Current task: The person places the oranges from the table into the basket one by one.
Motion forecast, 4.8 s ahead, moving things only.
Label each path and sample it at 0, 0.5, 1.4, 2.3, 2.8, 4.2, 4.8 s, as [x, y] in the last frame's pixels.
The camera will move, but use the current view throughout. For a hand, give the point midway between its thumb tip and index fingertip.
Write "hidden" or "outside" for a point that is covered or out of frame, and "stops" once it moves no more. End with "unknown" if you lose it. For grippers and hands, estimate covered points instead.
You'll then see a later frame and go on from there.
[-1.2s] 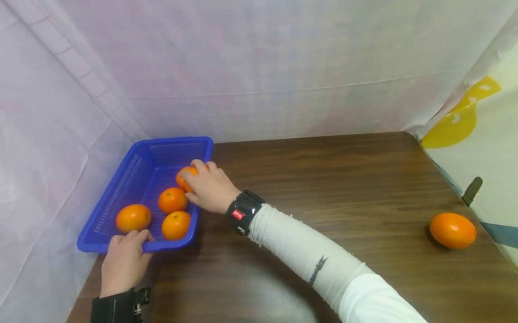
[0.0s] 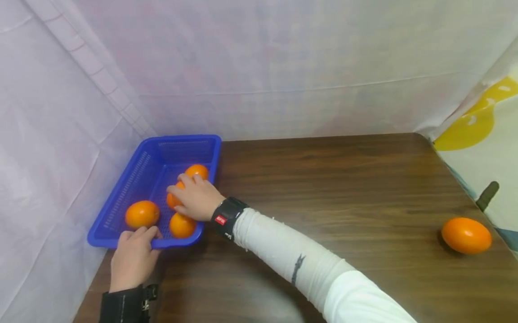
right hand: [170, 198] [172, 199] [176, 197] [177, 201] [175, 200] [195, 200] [211, 199]

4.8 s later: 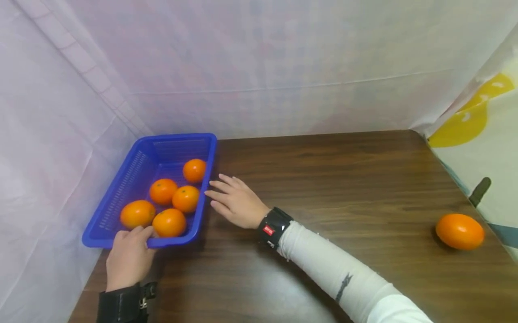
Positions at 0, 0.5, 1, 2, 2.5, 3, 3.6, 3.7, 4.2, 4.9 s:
right hand: [207, 198] [227, 194] [248, 190] [278, 193] [289, 195] [302, 197] [313, 196] [315, 196] [322, 197] [337, 198]

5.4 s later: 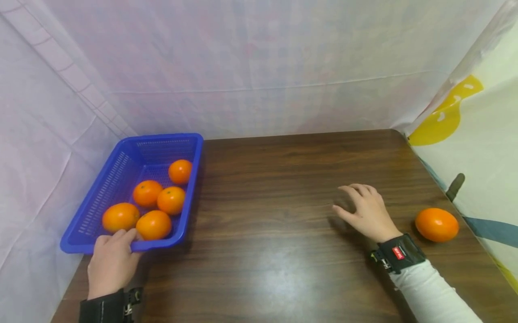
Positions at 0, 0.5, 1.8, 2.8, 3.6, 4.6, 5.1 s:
deep-colored orange: [437, 224] [437, 224] [437, 224] [437, 224] [437, 221] [433, 219] [420, 215]
right hand: [334, 198] [347, 198] [389, 198] [413, 207] [412, 211] [410, 210] [398, 206]

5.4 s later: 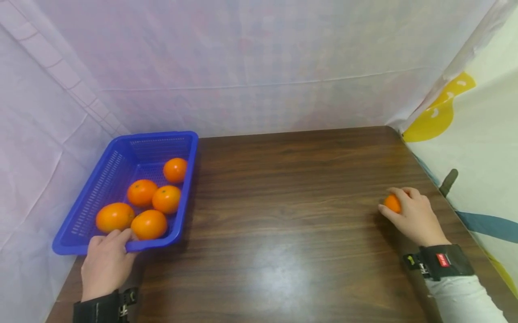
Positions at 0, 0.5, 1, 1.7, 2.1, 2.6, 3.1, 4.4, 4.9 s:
deep-colored orange: [401, 205] [381, 199] [357, 193] [331, 190] [322, 189] [312, 188] [299, 187] [274, 186] [261, 185]
right hand: [381, 198] [363, 192] [341, 186] [315, 184] [307, 185] [296, 185] [284, 185] [259, 186] [247, 186]

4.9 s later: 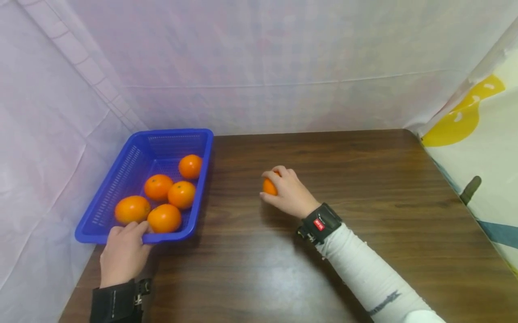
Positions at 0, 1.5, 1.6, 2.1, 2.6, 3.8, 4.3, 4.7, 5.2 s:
deep-colored orange: [274, 185] [232, 186] [230, 186] [213, 183] [203, 182] [172, 195] [175, 202] [177, 206] [178, 209]
right hand: [259, 185] [218, 188] [216, 188] [199, 185] [188, 184] [156, 197] [159, 204] [160, 206] [163, 210]

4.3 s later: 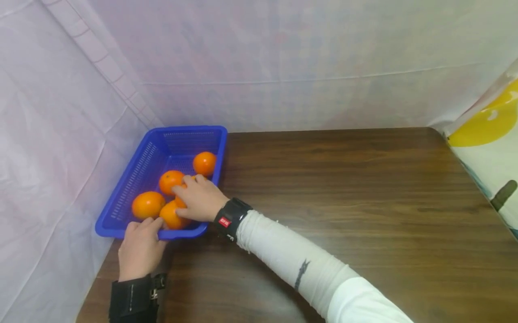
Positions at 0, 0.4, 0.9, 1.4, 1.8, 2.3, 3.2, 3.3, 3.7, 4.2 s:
deep-colored orange: [189, 199] [191, 203] [192, 206] [193, 208] stops
right hand: [174, 201] [174, 203] [177, 207] [180, 212] [179, 214] [182, 206] [195, 209] [197, 210] [214, 214] [261, 212]

